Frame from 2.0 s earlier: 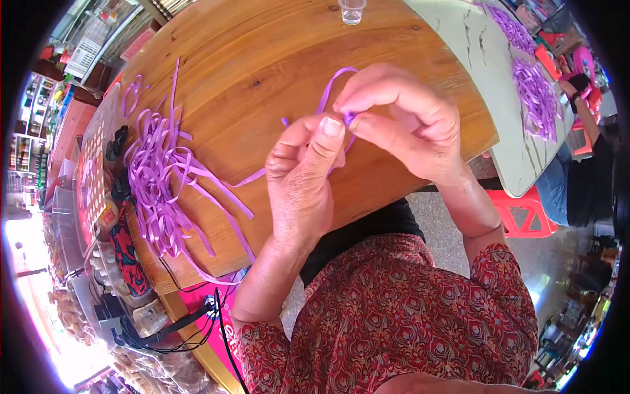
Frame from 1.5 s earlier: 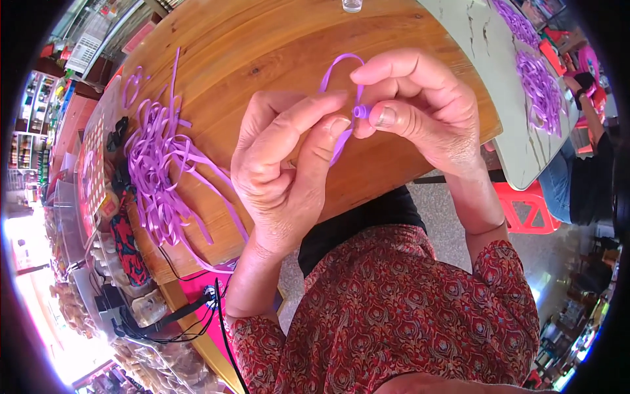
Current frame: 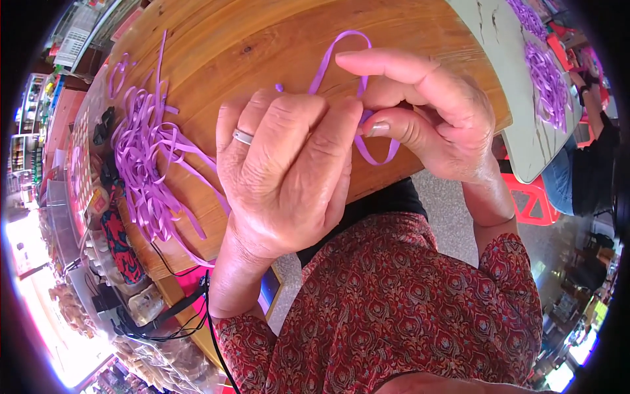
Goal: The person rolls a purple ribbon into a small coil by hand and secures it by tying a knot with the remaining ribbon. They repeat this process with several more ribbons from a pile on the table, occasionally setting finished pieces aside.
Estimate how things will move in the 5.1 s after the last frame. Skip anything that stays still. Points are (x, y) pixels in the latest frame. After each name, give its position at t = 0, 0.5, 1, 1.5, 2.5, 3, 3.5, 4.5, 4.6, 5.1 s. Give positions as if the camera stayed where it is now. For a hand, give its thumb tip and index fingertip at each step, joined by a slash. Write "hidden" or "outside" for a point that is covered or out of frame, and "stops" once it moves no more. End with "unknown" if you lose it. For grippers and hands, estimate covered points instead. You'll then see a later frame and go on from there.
purple ribbon with clasp ends: (362, 87) (369, 64) (360, 104) (347, 111) (363, 85) (362, 86) (353, 123) stops
left hand: (328, 125)/(352, 102) (345, 136)/(351, 117) (343, 117)/(344, 87) (339, 121)/(331, 97) (337, 124)/(342, 111) (336, 126)/(346, 103) (334, 109)/(337, 93) (319, 113)/(326, 94) (319, 113)/(325, 93) (334, 99)/(332, 79)
right hand: (369, 129)/(345, 57) (370, 138)/(341, 75) (362, 115)/(350, 38) (360, 118)/(351, 99) (367, 122)/(363, 101) (373, 126)/(362, 98) (360, 106)/(348, 79) (353, 104)/(348, 87) (353, 105)/(346, 88) (358, 89)/(350, 69)

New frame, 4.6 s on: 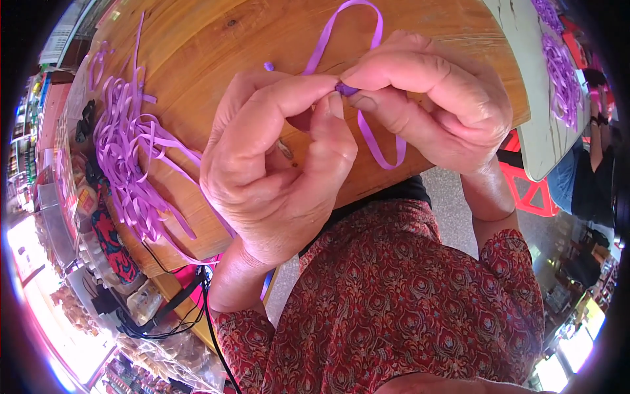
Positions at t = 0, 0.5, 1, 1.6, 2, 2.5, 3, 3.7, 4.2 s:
purple ribbon with clasp ends: (362, 122) (366, 118) (369, 83) (371, 72) (371, 73) (421, 125) (427, 169) (425, 164) (416, 164)
left hand: (320, 103)/(328, 78) (342, 87)/(339, 58) (273, 33)/(298, 2) (273, 82)/(249, 82) (292, 62)/(289, 59) (333, 120)/(371, 50) (390, 155)/(394, 113) (408, 151)/(411, 124) (398, 151)/(391, 136)
right hand: (366, 94)/(359, 73) (372, 73)/(364, 46) (409, 37)/(388, 8) (419, 28)/(398, 8) (413, 32)/(400, 11) (463, 123)/(475, 100) (456, 144)/(480, 121) (448, 137)/(461, 117) (435, 142)/(445, 123)

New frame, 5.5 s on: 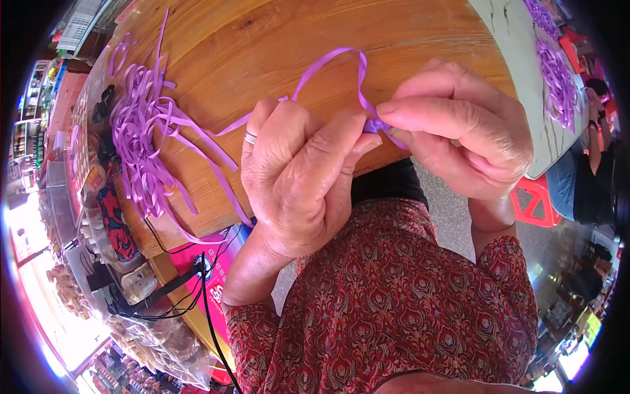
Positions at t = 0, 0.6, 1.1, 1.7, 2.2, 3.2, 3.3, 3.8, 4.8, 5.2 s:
purple ribbon with clasp ends: (361, 89) (361, 92) (357, 93) (353, 97) stops
left hand: (359, 137)/(352, 111) (371, 147)/(365, 122) (375, 150)/(361, 121) (357, 145)/(350, 124) (359, 144)/(354, 126) (358, 144)/(354, 131) (356, 142)/(353, 129) (356, 137)/(361, 127) (356, 141)/(360, 134) (353, 132)/(360, 125)
right hand: (404, 118)/(391, 106) (396, 139)/(382, 119) (396, 134)/(388, 112) (386, 131)/(377, 121) (381, 137)/(372, 123) (374, 136)/(359, 119) (374, 136)/(359, 119) (383, 132)/(368, 118) (370, 131)/(356, 119) (371, 125)/(359, 114)

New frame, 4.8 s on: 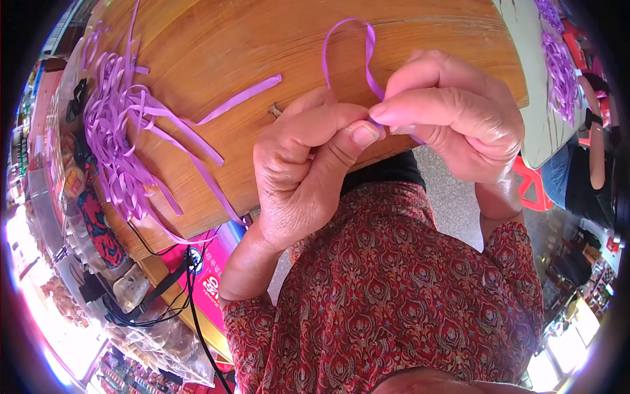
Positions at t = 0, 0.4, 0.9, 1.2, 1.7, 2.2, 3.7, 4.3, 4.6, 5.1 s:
left hand: (373, 132)/(379, 124) (372, 122)/(381, 115) (367, 118)/(372, 110) (368, 120)/(371, 111) (363, 121)/(363, 113) (368, 133)/(367, 114) (355, 125)/(364, 124) (352, 124)/(346, 103) (356, 124)/(351, 107) (348, 118)/(344, 102)
right hand: (396, 123)/(381, 109) (397, 116)/(386, 102) (398, 101)/(390, 92) (391, 105)/(381, 97) (397, 120)/(383, 101) (395, 113)/(383, 96) (383, 110)/(372, 104) (390, 113)/(372, 100) (386, 111)/(371, 98) (379, 107)/(369, 99)

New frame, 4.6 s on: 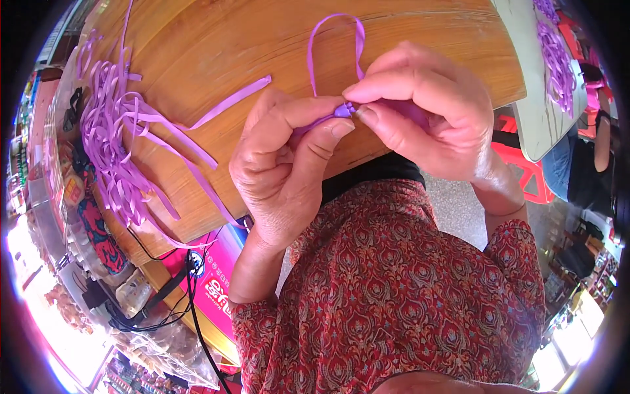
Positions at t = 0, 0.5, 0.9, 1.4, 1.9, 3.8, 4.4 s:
left hand: (345, 123)/(338, 105) (338, 117)/(332, 100) (339, 124)/(337, 109) (332, 106)/(326, 88) (342, 118)/(336, 93) (358, 127)/(354, 114) (354, 130)/(360, 122)
right hand: (375, 108)/(358, 95) (368, 104)/(356, 96) (365, 113)/(360, 103) (366, 111)/(351, 89) (374, 114)/(372, 90) (390, 126)/(382, 108) (399, 129)/(397, 111)

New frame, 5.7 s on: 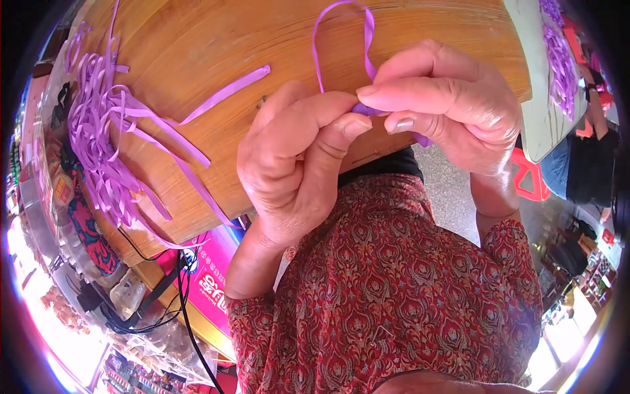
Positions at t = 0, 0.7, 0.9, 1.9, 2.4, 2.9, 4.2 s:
purple ribbon with clasp ends: (368, 63) (368, 68) (369, 70) (365, 53) (366, 56) (367, 56) (188, 124)
left hand: (363, 120)/(355, 106) (353, 131)/(349, 104) (342, 149)/(350, 110) (350, 113)/(339, 87) (354, 117)/(352, 89) (337, 104)/(343, 92) (54, 198)/(45, 147)
right hand: (390, 124)/(371, 98) (383, 131)/(374, 101) (388, 137)/(386, 110) (373, 93)/(362, 95) (385, 104)/(373, 73) (393, 94)/(379, 74) (321, 137)/(284, 117)

